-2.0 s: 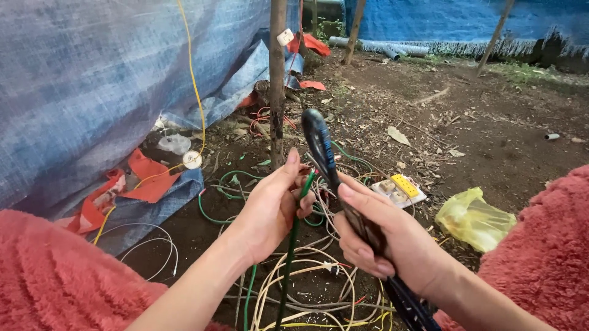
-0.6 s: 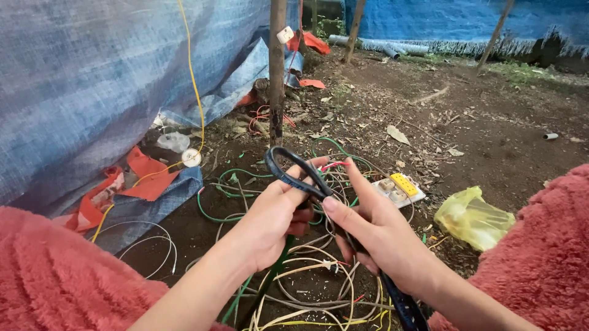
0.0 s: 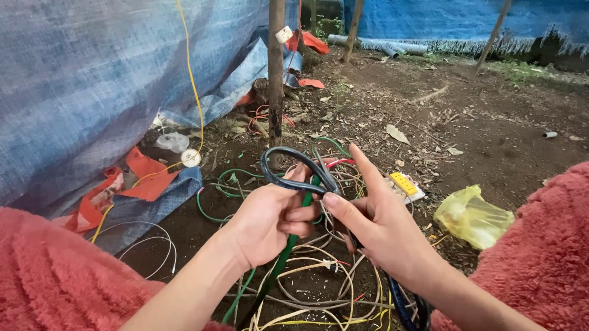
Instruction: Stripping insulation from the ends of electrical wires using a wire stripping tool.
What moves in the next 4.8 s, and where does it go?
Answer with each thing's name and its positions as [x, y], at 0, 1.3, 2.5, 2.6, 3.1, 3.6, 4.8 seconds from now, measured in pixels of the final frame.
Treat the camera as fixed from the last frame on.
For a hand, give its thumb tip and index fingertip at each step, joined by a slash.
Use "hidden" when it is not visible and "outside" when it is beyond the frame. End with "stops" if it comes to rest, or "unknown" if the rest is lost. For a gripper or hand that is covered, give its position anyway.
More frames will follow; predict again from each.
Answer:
green electrical cable: [290, 244] [289, 245] [281, 256] [281, 256] [259, 283] [304, 200] [307, 193]
left hand: [304, 181]/[317, 172] [298, 154]/[334, 157] [302, 159]/[330, 164] [300, 160]/[332, 165] [299, 159]/[316, 187] [302, 160]/[309, 196] [303, 162]/[312, 196]
right hand: [333, 202]/[352, 149] [333, 204]/[341, 144] [331, 209]/[333, 155] [330, 209]/[333, 156] [331, 208]/[331, 156] [330, 207]/[327, 162] [330, 205]/[323, 166]

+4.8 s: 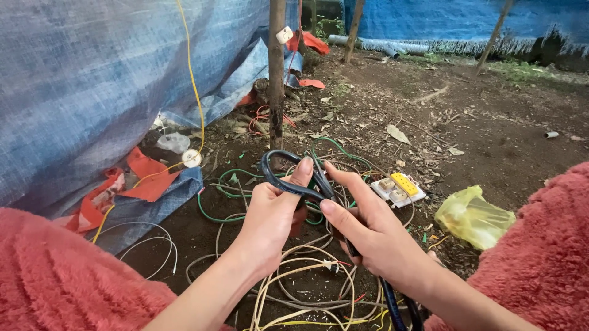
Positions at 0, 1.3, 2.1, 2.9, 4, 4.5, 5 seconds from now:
green electrical cable: [306, 195] [251, 288] [245, 296] [252, 280] [267, 266] [258, 278] [257, 281]
left hand: [302, 165]/[312, 198] [305, 165]/[307, 201] [306, 166]/[308, 200] [308, 169]/[321, 187] [305, 167]/[304, 201] [310, 173]/[316, 192] [310, 173]/[314, 197]
right hand: [329, 207]/[323, 168] [329, 208]/[324, 166] [330, 205]/[320, 178] [326, 210]/[323, 160] [331, 207]/[329, 157] [328, 209]/[322, 160] [329, 208]/[321, 165]

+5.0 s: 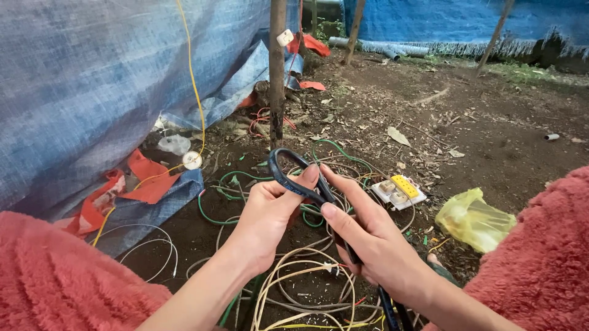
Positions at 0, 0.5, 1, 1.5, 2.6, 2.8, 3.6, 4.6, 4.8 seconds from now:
large black-handled scissors: [348, 245] [346, 246] [348, 244] [348, 243] [387, 195] [391, 194] [363, 232] [360, 242] [357, 246]
green electrical cable: [258, 283] [257, 273] [260, 274] [259, 271] [272, 249] [272, 248] [267, 250] [272, 247] [266, 249]
left hand: [310, 175]/[314, 199] [310, 176]/[306, 200] [312, 176]/[310, 194] [308, 177]/[313, 190] [302, 165]/[312, 178] [308, 170]/[320, 182] [309, 178]/[322, 180] [303, 183]/[319, 177] [309, 177]/[311, 198]
right hand: [330, 209]/[321, 167] [328, 210]/[322, 161] [330, 209]/[321, 165] [329, 209]/[321, 163] [386, 161]/[336, 157] [391, 163]/[367, 181] [345, 195]/[322, 164] [335, 206]/[328, 160] [333, 216]/[327, 163]

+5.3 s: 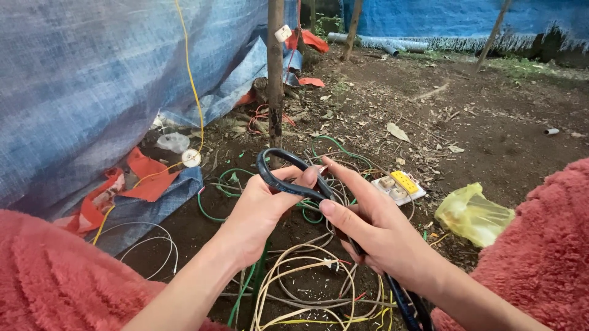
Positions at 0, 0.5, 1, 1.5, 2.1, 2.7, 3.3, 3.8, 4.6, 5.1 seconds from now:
large black-handled scissors: [353, 241] [351, 241] [352, 239] [354, 238] [352, 240] [352, 240] [353, 238] [369, 201] [374, 191] [364, 207]
green electrical cable: [263, 256] [263, 258] [265, 260] [271, 259] [261, 272] [274, 246] [275, 246] [276, 242] [270, 241] [258, 249]
left hand: [311, 177]/[311, 195] [310, 178]/[315, 188] [309, 177]/[317, 183] [311, 171]/[314, 198] [308, 175]/[312, 195] [308, 174]/[304, 195] [312, 174]/[312, 192] [306, 167]/[321, 167] [305, 167]/[315, 177] [308, 177]/[315, 178]
right hand: [329, 207]/[322, 160] [328, 205]/[320, 167] [329, 203]/[321, 166] [332, 199]/[318, 169] [329, 203]/[314, 175] [329, 202]/[317, 170] [329, 200]/[319, 170] [363, 168]/[352, 196] [371, 158]/[327, 164] [351, 176]/[339, 198]

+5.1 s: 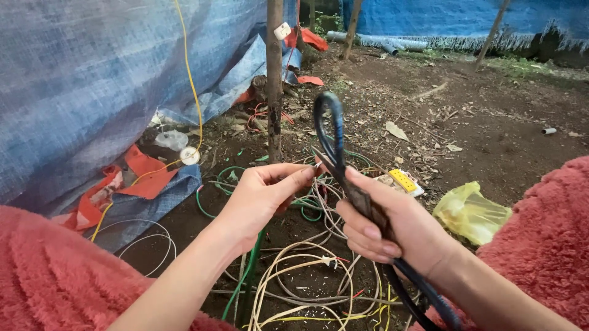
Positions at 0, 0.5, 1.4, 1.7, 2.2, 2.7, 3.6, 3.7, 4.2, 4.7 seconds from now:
large black-handled scissors: [364, 204] [354, 236] [354, 237] [354, 237] [354, 237] [354, 236] [376, 188] [375, 188] [385, 180] [382, 183]
green electrical cable: [258, 246] [254, 257] [257, 250] [253, 252] [248, 267] [247, 269] [282, 226] [283, 226] [282, 224] [252, 253]
left hand: [308, 174]/[315, 176] [303, 186]/[315, 179] [306, 180]/[316, 178] [305, 178]/[315, 179] [307, 178]/[319, 177] [307, 176]/[318, 181] [294, 167]/[308, 156] [294, 166]/[307, 158] [295, 159]/[323, 204] [310, 183]/[314, 192]
right hand: [352, 173]/[340, 195] [327, 202]/[318, 159] [328, 200]/[318, 163] [326, 198]/[314, 164] [327, 200]/[314, 168] [329, 198]/[316, 178] [377, 156]/[323, 158] [376, 155]/[325, 157] [382, 152]/[334, 147] [378, 150]/[329, 145]

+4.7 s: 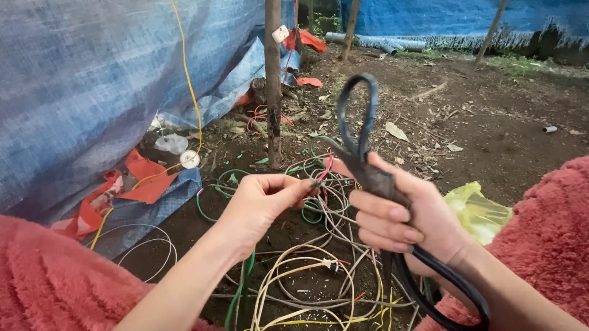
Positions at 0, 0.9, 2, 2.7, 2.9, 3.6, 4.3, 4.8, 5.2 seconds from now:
large black-handled scissors: [379, 186] [372, 187] [356, 238] [354, 239] [353, 240] [351, 242] stops
green electrical cable: [250, 257] [294, 241] [255, 259] [261, 251] [258, 256] [254, 266] [250, 272] [249, 263] [250, 262]
left hand: [308, 186]/[312, 195] [324, 216]/[331, 220] [299, 196]/[316, 189] [299, 173]/[310, 195] [303, 178]/[309, 192] [305, 176]/[310, 200] [304, 179]/[307, 204] [303, 182]/[304, 196] [303, 182]/[307, 193]
right hand: [374, 153]/[326, 148] [369, 166]/[317, 165] [331, 204]/[330, 153] [329, 204]/[324, 158] [325, 205]/[320, 161] [324, 211]/[318, 164] [321, 212]/[316, 170] [323, 209]/[316, 169] [322, 207]/[315, 168]

